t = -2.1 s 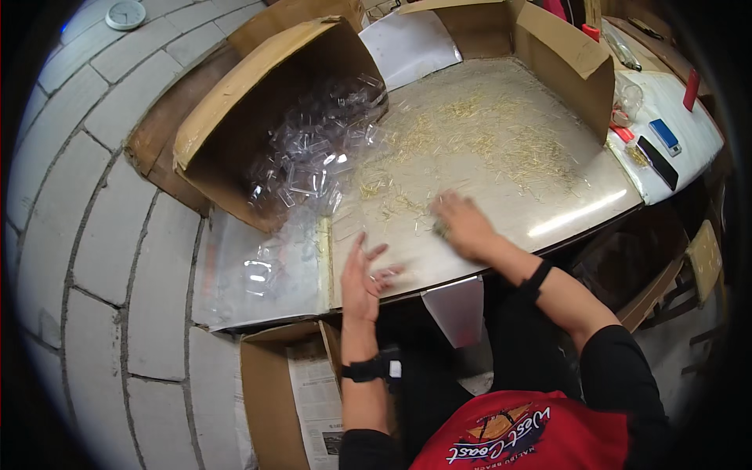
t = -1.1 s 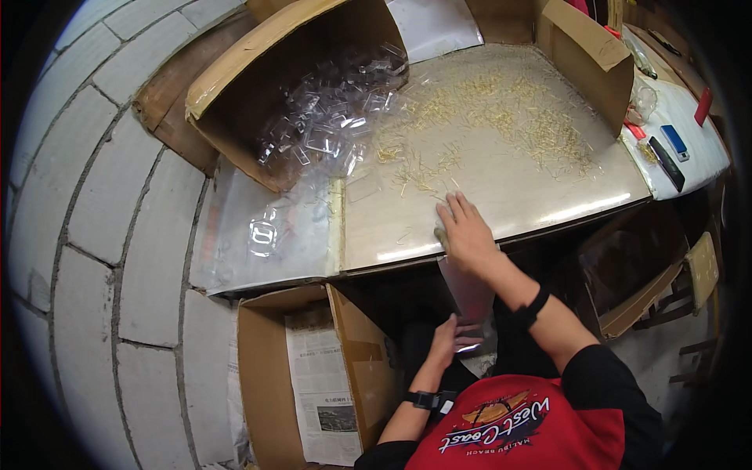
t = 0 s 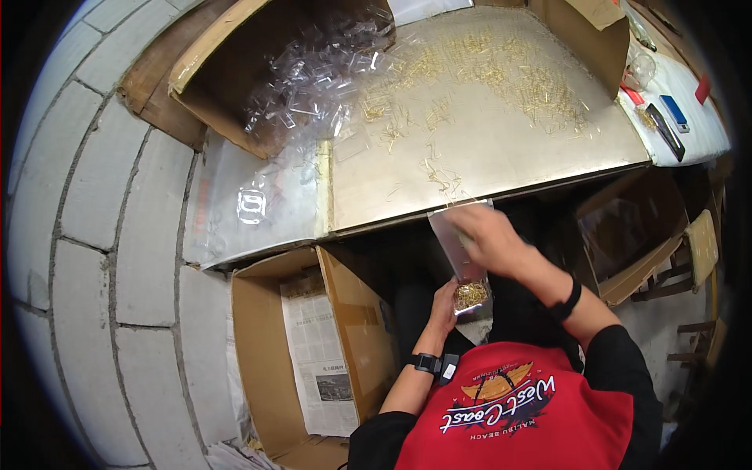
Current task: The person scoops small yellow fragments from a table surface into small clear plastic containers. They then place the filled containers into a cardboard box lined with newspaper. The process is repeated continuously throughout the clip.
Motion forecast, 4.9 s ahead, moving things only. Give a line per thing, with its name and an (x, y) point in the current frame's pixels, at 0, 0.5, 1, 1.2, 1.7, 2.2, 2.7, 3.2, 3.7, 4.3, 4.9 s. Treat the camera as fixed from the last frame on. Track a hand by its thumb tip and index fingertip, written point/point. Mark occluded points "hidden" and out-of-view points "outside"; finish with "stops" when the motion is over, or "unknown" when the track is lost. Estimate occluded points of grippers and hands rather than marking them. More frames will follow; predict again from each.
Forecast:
small clear plastic container: (471, 296) (474, 290) (470, 306) (456, 307) (448, 300) (471, 284) (473, 283) (318, 275) (353, 303) (353, 305) hidden
loose gold paper clips: (499, 68) (499, 68) (499, 68) (499, 68) (499, 68) (499, 68) (499, 68) (499, 68) (499, 68) (499, 68) (477, 87)
left hand: (456, 280)/(468, 278) (453, 269)/(470, 271) (450, 283)/(468, 288) (443, 285)/(457, 285) (433, 280)/(444, 271) (463, 311)/(457, 261) (442, 268)/(462, 263) (295, 262)/(312, 252) (348, 305)/(352, 302) (306, 298)/(300, 293) (265, 213)/(256, 212)
right hand: (464, 234)/(450, 216) (475, 258)/(466, 235) (487, 302)/(469, 287) (474, 313)/(454, 300) (466, 316)/(455, 290) (493, 266)/(485, 258) (495, 275)/(494, 246) (482, 250)/(471, 220) (476, 232)/(450, 208) (459, 235)/(436, 216) (422, 106)/(431, 83)

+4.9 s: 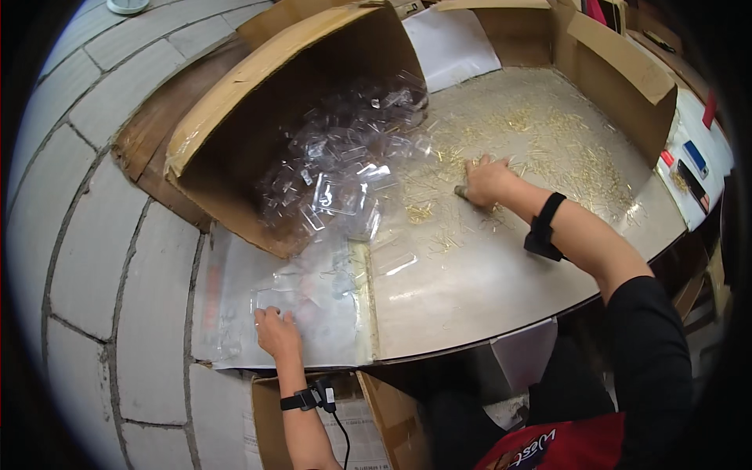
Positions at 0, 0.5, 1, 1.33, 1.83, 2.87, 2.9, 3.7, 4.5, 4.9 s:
small clear plastic container: (271, 303) (280, 296) (470, 387) (491, 398) (524, 392) (512, 412) (512, 412) (508, 418) (507, 417) (510, 404)
loose gold paper clips: (517, 164) (549, 176) (556, 180) (584, 181) stops
left hand: (288, 316)/(277, 314) (293, 299)/(288, 301) (444, 393)/(449, 373) (472, 379)/(488, 378) (500, 368)/(524, 367) (499, 397)/(511, 390) (498, 399)/(510, 391) (483, 384)/(501, 372) (488, 393)/(502, 384) (495, 390)/(499, 380)
right hand: (464, 193)/(471, 163) (508, 275)/(496, 245) (516, 272)/(510, 239) (499, 279)/(493, 248) (554, 351)/(543, 334) (542, 394)/(529, 391) (545, 388)/(534, 384) (505, 425)/(500, 398) (524, 413)/(510, 400) (537, 397)/(532, 380)

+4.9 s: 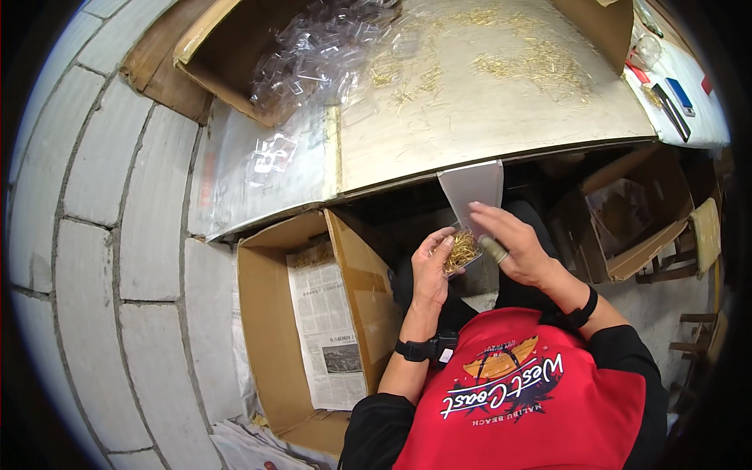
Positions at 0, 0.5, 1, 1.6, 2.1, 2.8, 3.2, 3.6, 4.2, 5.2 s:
small clear plastic container: (462, 249) (450, 255) (467, 266) (482, 259) (483, 255) (483, 260) (467, 269) (451, 252) (455, 248) (445, 230)
left hand: (447, 235)/(454, 231) (435, 242)/(445, 236) (451, 247)/(467, 251) (461, 233)/(478, 237) (465, 232)/(483, 235) (469, 238)/(487, 243) (460, 254)/(470, 253) (429, 231)/(447, 227) (438, 233)/(445, 225) (411, 218)/(434, 211)
right hand: (487, 243)/(477, 216) (473, 225)/(465, 208) (452, 148)/(446, 128) (455, 140)/(456, 115) (486, 209)/(476, 182) (484, 172)/(475, 153) (493, 234)/(483, 217) (467, 270)/(456, 242) (469, 267)/(459, 233) (452, 264)/(438, 230)

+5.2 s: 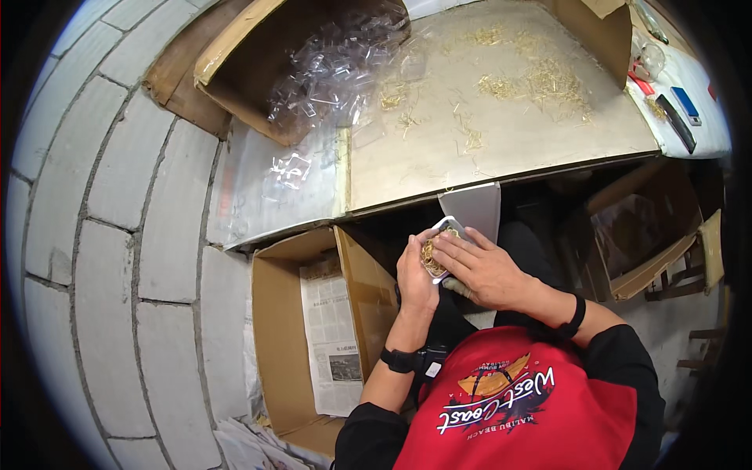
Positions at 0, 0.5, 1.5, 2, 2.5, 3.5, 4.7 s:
small clear plastic container: (443, 249) (446, 245) (370, 252) (308, 302) (330, 287) stops
small clear plastic container: hidden hidden hidden (275, 190) (275, 190) (291, 173) (485, 269)
left hand: (412, 237)/(435, 230) (422, 257)/(434, 227) (348, 241)/(377, 227) (318, 300)/(321, 294) (354, 298)/(345, 295) (300, 180)/(297, 182) (466, 250)/(487, 250)
right hand: (449, 281)/(436, 249) (458, 278)/(440, 252) (486, 254)/(449, 225) (495, 249)/(466, 226) (473, 267)/(441, 250) (517, 97)/(515, 82) (451, 193)/(449, 168)

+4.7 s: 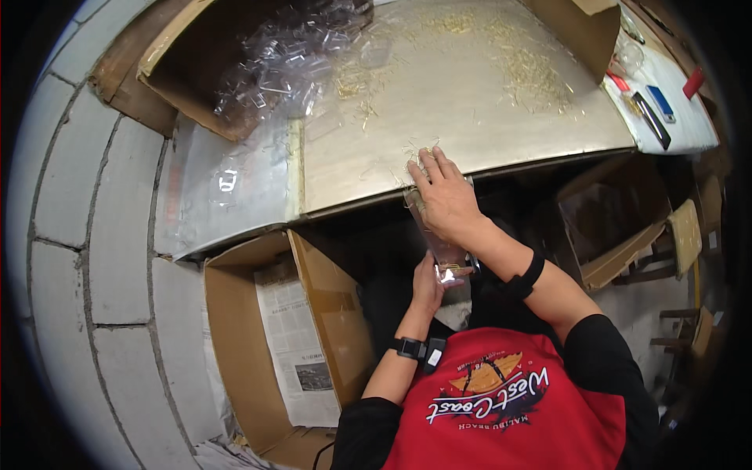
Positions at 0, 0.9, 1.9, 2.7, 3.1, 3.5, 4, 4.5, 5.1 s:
small clear plastic container: (454, 269) (445, 279) (450, 274) (449, 282) (437, 283) (433, 274) (419, 274) (423, 257) (241, 265)
left hand: (432, 249)/(454, 248) (427, 256)/(444, 258) (430, 255)/(444, 256) (429, 260)/(447, 265) (416, 263)/(432, 258) (413, 262)/(424, 255) (392, 257)/(411, 251) (385, 243)/(410, 237) (213, 264)/(229, 249)
right hand: (416, 190)/(415, 164) (455, 284)/(445, 274) (380, 193)/(366, 177) (479, 264)/(461, 250) (443, 299)/(436, 262) (447, 289)/(433, 254) (442, 288)/(429, 257) (445, 249)/(440, 243) (469, 227)/(461, 214)

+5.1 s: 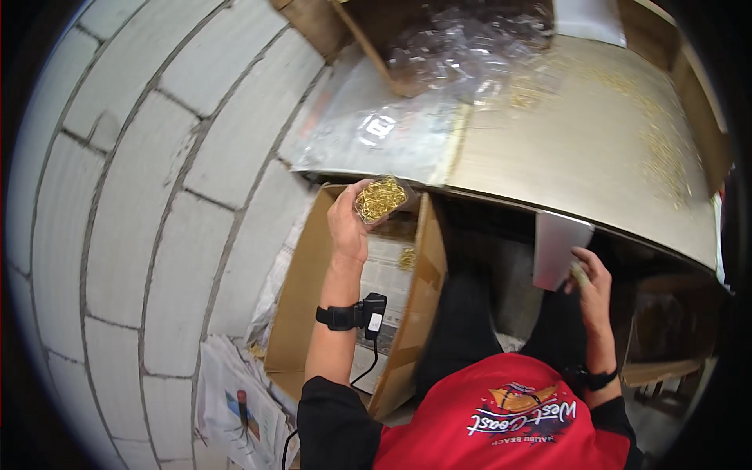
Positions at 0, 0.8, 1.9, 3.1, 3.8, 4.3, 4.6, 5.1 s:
small clear plastic container: (381, 200) (391, 253) stops
small clear plastic container: (377, 127) (377, 127) (499, 240) (533, 302) (522, 312) (522, 308) stops
loose gold paper clips: (658, 147) (658, 147) (596, 171) (552, 284) (523, 312) (523, 308) stops
left hand: (351, 187)/(371, 182) (365, 240)/(359, 234) (479, 232)/(487, 223) (525, 274)/(538, 286) (522, 289)/(529, 294) (521, 285)/(526, 291) (520, 286)/(527, 290) (513, 281)/(523, 288)
right hand: (573, 266)/(572, 252) (571, 254)/(568, 241) (614, 169)/(620, 156) (566, 258)/(565, 236) (540, 276)/(535, 260) (559, 149)/(552, 130) (580, 167)/(572, 149) (549, 178)/(545, 168)

